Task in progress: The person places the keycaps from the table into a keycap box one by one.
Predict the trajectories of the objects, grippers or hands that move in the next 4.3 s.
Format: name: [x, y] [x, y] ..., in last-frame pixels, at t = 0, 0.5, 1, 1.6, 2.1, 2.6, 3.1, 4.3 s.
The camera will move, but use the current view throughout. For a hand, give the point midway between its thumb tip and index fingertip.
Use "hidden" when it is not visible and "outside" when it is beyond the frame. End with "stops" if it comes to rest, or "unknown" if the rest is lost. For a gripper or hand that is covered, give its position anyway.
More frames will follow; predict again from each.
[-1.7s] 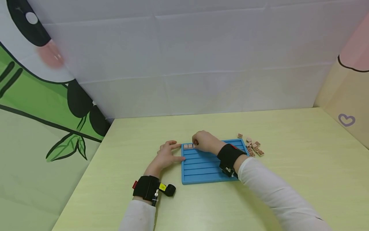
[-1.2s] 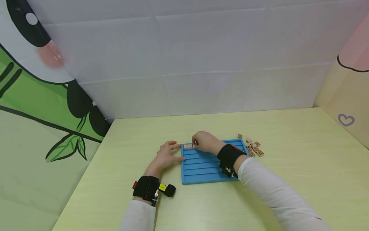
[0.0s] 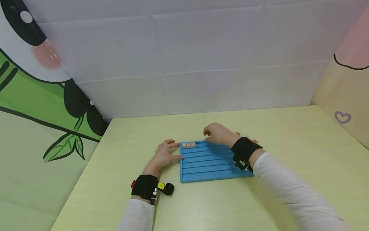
small beige keycap: [255, 142] [255, 142] [255, 142] [255, 142] [255, 141] [254, 141] [253, 142] [249, 136]
right hand: [200, 138] [222, 127] [240, 129] [248, 138] [247, 140] [246, 140] [246, 143] [242, 137]

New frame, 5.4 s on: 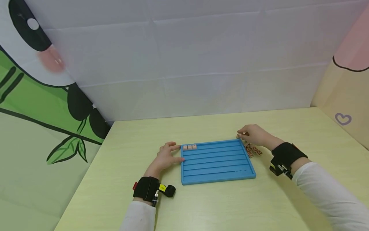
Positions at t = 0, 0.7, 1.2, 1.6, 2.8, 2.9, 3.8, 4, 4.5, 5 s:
small beige keycap: [240, 135] [240, 137] [239, 137] [238, 137] [215, 134] [211, 135] [200, 145] stops
right hand: [233, 134] [232, 137] [232, 137] [232, 137] [207, 135] [205, 136] [193, 146] stops

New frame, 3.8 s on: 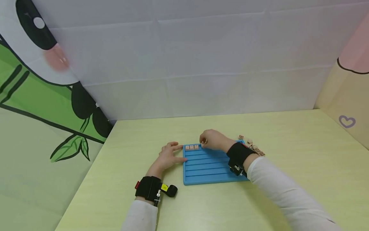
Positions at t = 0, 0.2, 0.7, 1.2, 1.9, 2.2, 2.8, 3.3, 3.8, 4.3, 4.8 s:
right hand: [196, 144] [196, 146] [196, 147] [197, 146] [194, 147] [194, 147] [194, 147] [194, 146] [195, 147] [202, 141] [223, 134]

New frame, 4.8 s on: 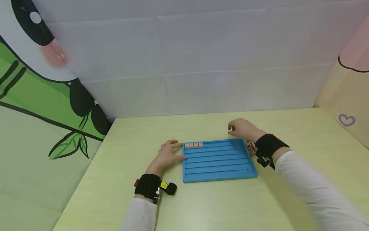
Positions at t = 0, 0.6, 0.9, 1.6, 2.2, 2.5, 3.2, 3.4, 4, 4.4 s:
small beige keycap: [259, 150] [259, 150] [259, 150] [256, 148] [255, 148] [255, 139] [241, 132] [238, 134] [234, 134] [231, 136]
right hand: [223, 132] [242, 137] [248, 142] [249, 148] [249, 149] [247, 140] [232, 134] [229, 134] [226, 134] [223, 135]

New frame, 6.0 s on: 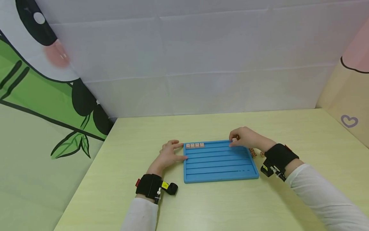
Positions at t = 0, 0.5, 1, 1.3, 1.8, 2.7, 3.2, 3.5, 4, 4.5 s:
small beige keycap: [234, 140] [233, 137] [232, 137] [229, 137] [223, 138] [212, 143] [211, 144] stops
right hand: [224, 144] [224, 138] [224, 137] [222, 137] [216, 138] [205, 144] stops

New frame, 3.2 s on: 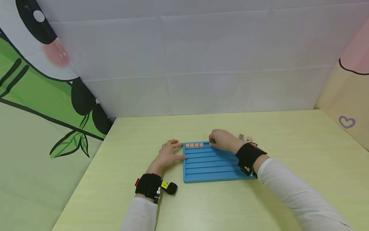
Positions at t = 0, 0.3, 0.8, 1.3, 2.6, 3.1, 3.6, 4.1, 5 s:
right hand: [205, 145] [205, 145] [205, 144] [203, 145] [206, 142] [216, 141] [232, 134] [242, 138] [251, 147]

